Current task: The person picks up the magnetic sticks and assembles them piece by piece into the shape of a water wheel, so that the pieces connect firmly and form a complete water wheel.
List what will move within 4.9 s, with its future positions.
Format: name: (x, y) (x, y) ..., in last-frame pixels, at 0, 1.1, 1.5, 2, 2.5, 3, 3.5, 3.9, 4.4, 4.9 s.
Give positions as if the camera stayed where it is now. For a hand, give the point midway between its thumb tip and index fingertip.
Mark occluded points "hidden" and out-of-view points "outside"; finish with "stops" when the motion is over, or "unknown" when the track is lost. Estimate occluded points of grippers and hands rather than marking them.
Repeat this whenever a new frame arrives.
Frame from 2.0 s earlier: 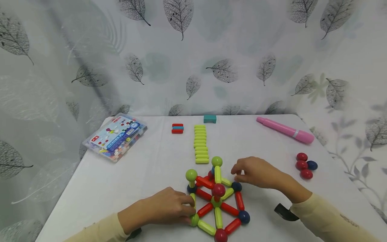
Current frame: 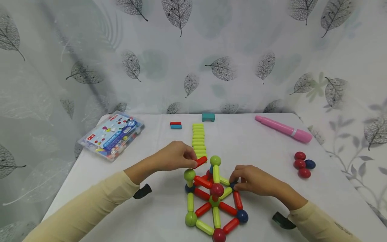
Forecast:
magnetic stick-and-ball wheel structure: (216, 199) (216, 199) (216, 198) (216, 199) (216, 198) (216, 199) (216, 198) (216, 198) (214, 192) (211, 192)
green magnetic ball: (190, 175) (190, 175) (190, 175) (190, 173) (214, 154) stops
red magnetic stick: (200, 161) (207, 165) stops
left hand: (198, 165) (199, 162) (197, 161) (198, 170) (186, 144) (180, 126) (180, 168) (195, 217) (190, 201) unknown
right hand: (232, 187) (233, 187) (233, 187) (233, 187) (233, 187) (233, 187) (233, 187) (233, 187) (237, 193) (238, 208)

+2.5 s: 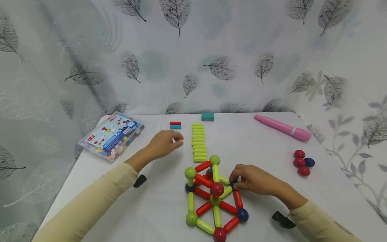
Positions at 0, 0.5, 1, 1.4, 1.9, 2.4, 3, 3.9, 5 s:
magnetic stick-and-ball wheel structure: (216, 198) (217, 198) (216, 197) (216, 197) (214, 191) (211, 191) stops
light blue magnetic stick: (175, 127) (175, 127) (175, 127) (175, 127) (175, 127) (175, 127) (179, 127) (187, 156) (185, 174)
left hand: (185, 143) (179, 126) (179, 168) (195, 216) (190, 201) unknown
right hand: (233, 186) (233, 186) (233, 186) (233, 186) (237, 192) (238, 207) (239, 208) (238, 203) (237, 188)

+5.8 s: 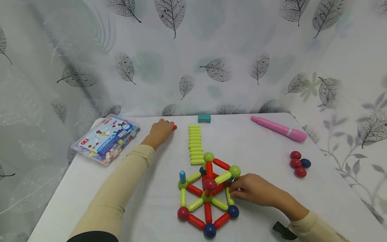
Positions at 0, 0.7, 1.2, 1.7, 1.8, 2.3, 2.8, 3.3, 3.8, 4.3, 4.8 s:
red magnetic stick: (174, 128) (187, 150) (194, 179) (196, 180) (196, 180) (191, 180) stops
red magnetic ball: (296, 155) (296, 155) (296, 155) (296, 155) (296, 155) (294, 148) (292, 141) (211, 141) (182, 172) (180, 174) (172, 169)
left hand: (171, 129) (188, 153) (193, 181) (194, 182) (190, 187) (188, 214) stops
right hand: (232, 196) (232, 195) (231, 195) (238, 189) (257, 167) (295, 152) (286, 143) (211, 141) (181, 173) (182, 178) (187, 157)

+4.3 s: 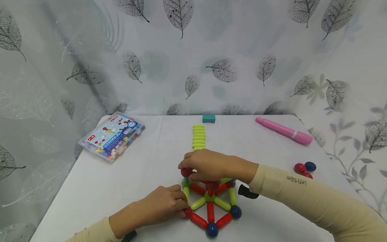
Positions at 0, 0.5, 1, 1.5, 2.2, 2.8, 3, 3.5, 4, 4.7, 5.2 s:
magnetic stick-and-ball wheel structure: (211, 194) (211, 194) (211, 193) (207, 194) (196, 193) stops
red magnetic ball: (187, 171) (181, 166) (181, 166) (181, 166) (181, 166) (181, 166) (181, 166) (181, 166) (181, 166) (186, 160) (174, 206)
lime green magnetic stick: (201, 162) (201, 162) (201, 162) (201, 162) (201, 162) (203, 159) (209, 147) (198, 159) (198, 160) (198, 161) (173, 189)
left hand: (189, 213) (189, 213) (190, 215) (183, 210) (172, 201) (172, 201) (172, 201) (172, 200) (176, 177) (183, 174) (178, 174)
right hand: (186, 177) (192, 156) (216, 146) (217, 158) (207, 163) (211, 161) (213, 151) (204, 162) (204, 163) (203, 164) (208, 157)

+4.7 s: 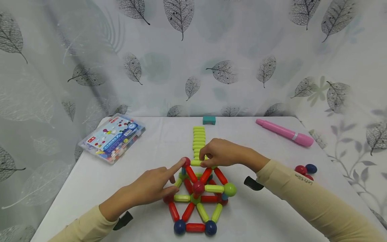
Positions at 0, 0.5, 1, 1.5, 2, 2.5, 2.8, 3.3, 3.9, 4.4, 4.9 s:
green magnetic ball: (212, 163) (212, 163) (212, 163) (212, 163) (212, 163) (212, 163) (212, 163) (171, 176) stops
red magnetic ball: (186, 162) (174, 209) stops
lime green magnetic stick: (198, 163) (173, 192) stops
lime green magnetic stick: (200, 159) (200, 159) (200, 159) (200, 159) (200, 159) (200, 159) (200, 159) (206, 158) (213, 158) (220, 174) (219, 173)
left hand: (183, 176) (178, 176) (176, 168) (187, 165) (177, 175) (165, 203) (164, 186) (178, 177) (179, 180) stops
right hand: (203, 166) (209, 159) (224, 178) outside (221, 221) (223, 183) (218, 165) (203, 163) (212, 162) (219, 174) (204, 160)

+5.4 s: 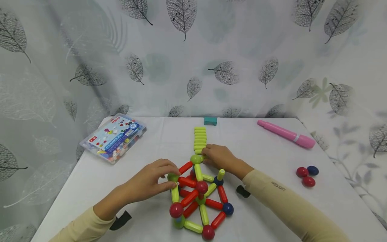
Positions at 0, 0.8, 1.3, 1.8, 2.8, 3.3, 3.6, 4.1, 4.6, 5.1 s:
lime green magnetic stick: (203, 157) (215, 180) stops
red magnetic ball: (302, 172) (302, 172) (302, 171) (302, 170) (228, 166) (224, 168) (224, 169) stops
right hand: (205, 161) (217, 182) (245, 160) (301, 171) (230, 166) (223, 171) (222, 172) (224, 174) (227, 157) (206, 154)

